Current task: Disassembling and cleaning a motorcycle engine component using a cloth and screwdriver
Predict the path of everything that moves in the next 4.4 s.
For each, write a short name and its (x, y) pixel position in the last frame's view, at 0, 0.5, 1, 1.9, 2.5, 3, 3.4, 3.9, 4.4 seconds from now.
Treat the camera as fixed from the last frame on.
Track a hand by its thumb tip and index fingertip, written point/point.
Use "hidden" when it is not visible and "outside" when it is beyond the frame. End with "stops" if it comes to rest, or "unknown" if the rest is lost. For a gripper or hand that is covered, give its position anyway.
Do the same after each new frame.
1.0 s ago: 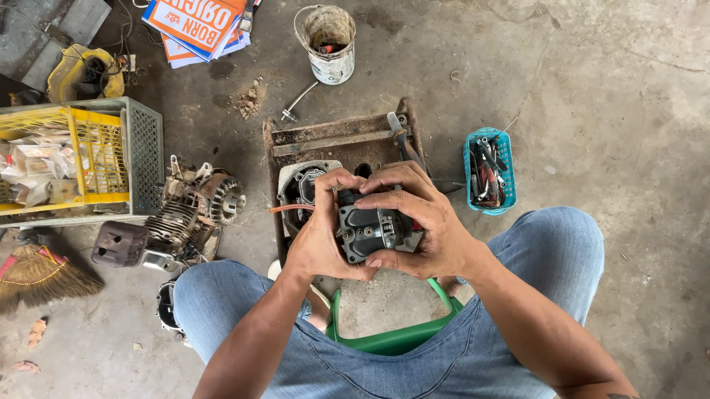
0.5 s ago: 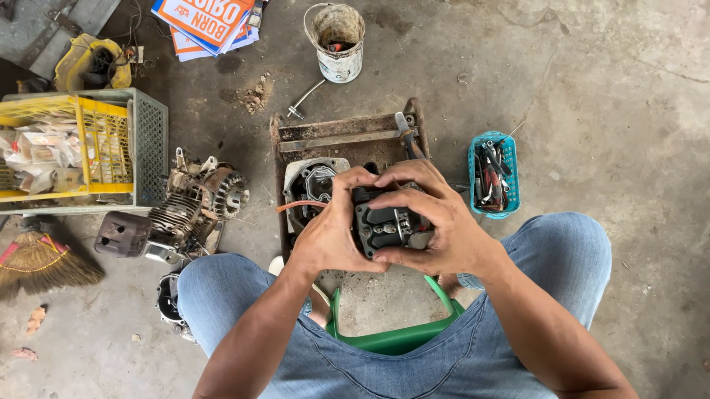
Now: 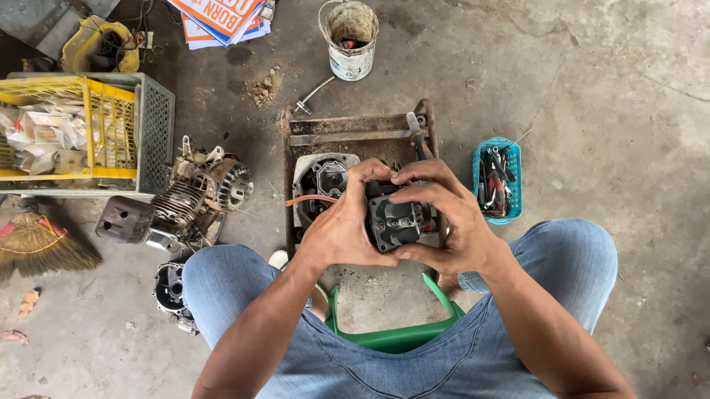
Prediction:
grey metal carburetor with orange hose: (396, 218) (399, 215) (385, 190) (399, 202) (375, 195) (380, 197) (386, 190) (384, 191) (380, 198)
left hand: (398, 255)/(380, 171) (399, 251)/(380, 166) (425, 244)/(350, 153) (428, 256)/(390, 151) (419, 232)/(360, 163) (404, 214)/(372, 173) (395, 203)/(377, 160) (408, 227)/(382, 166) (401, 218)/(377, 168)
right hand: (389, 257)/(392, 193) (392, 241)/(391, 190) (385, 235)/(405, 143) (409, 247)/(398, 159) (405, 210)/(416, 183) (408, 211)/(419, 182) (409, 202)/(425, 158) (396, 222)/(417, 162) (397, 221)/(413, 196)

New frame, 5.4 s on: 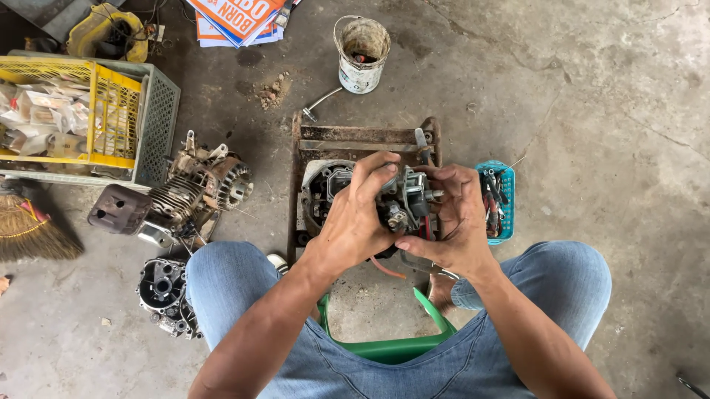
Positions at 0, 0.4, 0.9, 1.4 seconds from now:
grey metal carburetor with orange hose: (405, 199) (425, 196) (422, 191) (419, 185)
left hand: (395, 219)/(395, 169) (412, 238)/(393, 160) (413, 222)/(412, 192) (403, 210)/(414, 176)
right hand: (393, 247)/(436, 182) (443, 233)/(466, 169) (472, 183)/(420, 182) (467, 187)/(436, 168)

